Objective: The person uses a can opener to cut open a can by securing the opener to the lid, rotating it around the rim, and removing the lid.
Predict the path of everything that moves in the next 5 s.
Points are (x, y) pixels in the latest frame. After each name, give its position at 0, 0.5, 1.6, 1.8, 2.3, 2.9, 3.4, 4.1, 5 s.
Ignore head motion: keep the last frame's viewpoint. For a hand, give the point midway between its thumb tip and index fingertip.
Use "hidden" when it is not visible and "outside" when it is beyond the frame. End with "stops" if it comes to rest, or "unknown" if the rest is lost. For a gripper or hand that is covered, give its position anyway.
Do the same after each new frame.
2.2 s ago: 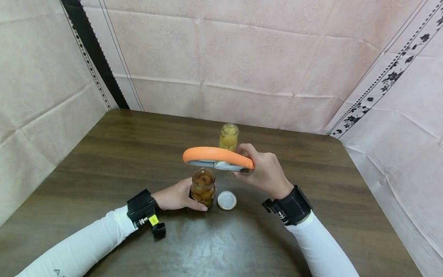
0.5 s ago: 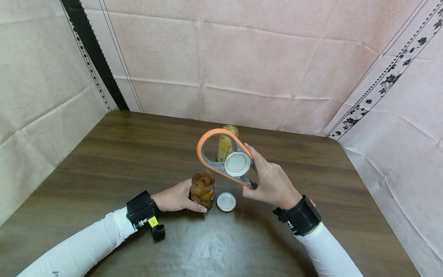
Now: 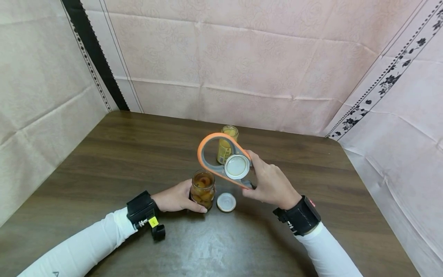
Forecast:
orange and gray jar opener: (226, 160) (231, 161) (244, 169) (244, 171) (244, 174) (242, 177) (244, 176) (242, 177) (239, 180)
glass jar of brown fruit: (203, 191) (203, 191) (202, 190) (203, 191) (202, 189) (200, 182) (199, 177) (199, 171) (199, 162)
white metal jar lid: (237, 167) (241, 167) (252, 171) (252, 174) (251, 176) (250, 178) (252, 177) (250, 178) (248, 180)
left hand: (209, 199) (209, 199) (209, 198) (209, 198) (209, 197) (205, 189) (205, 184) (205, 178) (204, 170)
right hand: (241, 171) (247, 172) (262, 177) (261, 178) (261, 181) (260, 183) (261, 182) (260, 182) (256, 185)

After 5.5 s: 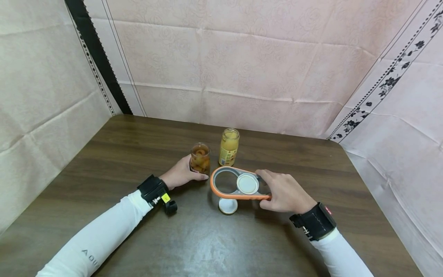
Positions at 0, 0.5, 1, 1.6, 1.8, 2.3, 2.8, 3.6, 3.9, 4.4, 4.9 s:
orange and gray jar opener: (239, 183) (238, 185) (238, 186) (237, 186) (237, 187) (236, 188) (234, 189) (231, 194) (229, 195) (223, 199) (220, 200)
glass jar of brown fruit: (200, 160) (199, 156) (199, 153) (200, 150) (200, 148) stops
white metal jar lid: (248, 183) (246, 185) (245, 186) (244, 186) (244, 187) (244, 187) (242, 189) (238, 192) (235, 193) (228, 197) (225, 199)
left hand: (205, 168) (204, 163) (204, 161) (204, 156) (204, 156) (205, 154) (205, 152) (204, 149) (204, 149) (200, 149) (190, 154)
right hand: (257, 187) (255, 188) (254, 189) (254, 189) (254, 189) (253, 190) (251, 191) (247, 193) (246, 194) (240, 199) (236, 202)

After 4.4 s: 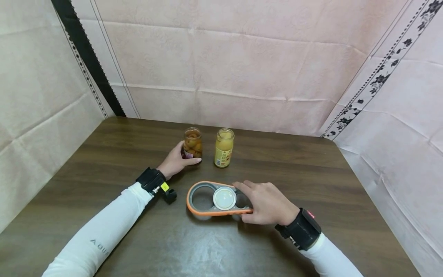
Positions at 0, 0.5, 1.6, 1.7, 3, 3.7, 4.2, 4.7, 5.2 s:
orange and gray jar opener: (219, 199) (216, 200) (209, 199) (208, 200) (204, 209) (203, 208) (201, 206) stops
white metal jar lid: (224, 198) (221, 200) (211, 199) (210, 200) (202, 207) (203, 205) (200, 201) stops
left hand: (195, 150) (185, 155) (177, 162) (177, 162) stops
right hand: (236, 199) (232, 202) (228, 198) (228, 199) (223, 214) (223, 217) (223, 214) (221, 213) (220, 212)

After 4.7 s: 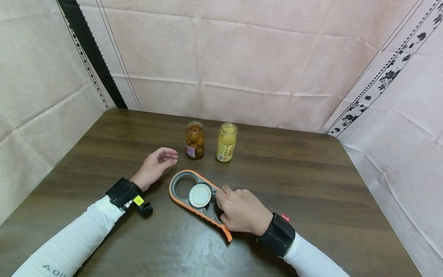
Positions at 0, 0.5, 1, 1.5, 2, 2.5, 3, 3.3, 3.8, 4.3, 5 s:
orange and gray jar opener: (201, 199) (201, 199) (200, 199) (201, 195) (208, 179) (224, 175) (238, 176) (246, 172) (252, 173) (256, 171) (259, 169)
right hand: (222, 209) (222, 208) (222, 208) (222, 202) (227, 196) (250, 192) (258, 180) (264, 179) (270, 177) (273, 177) (270, 178)

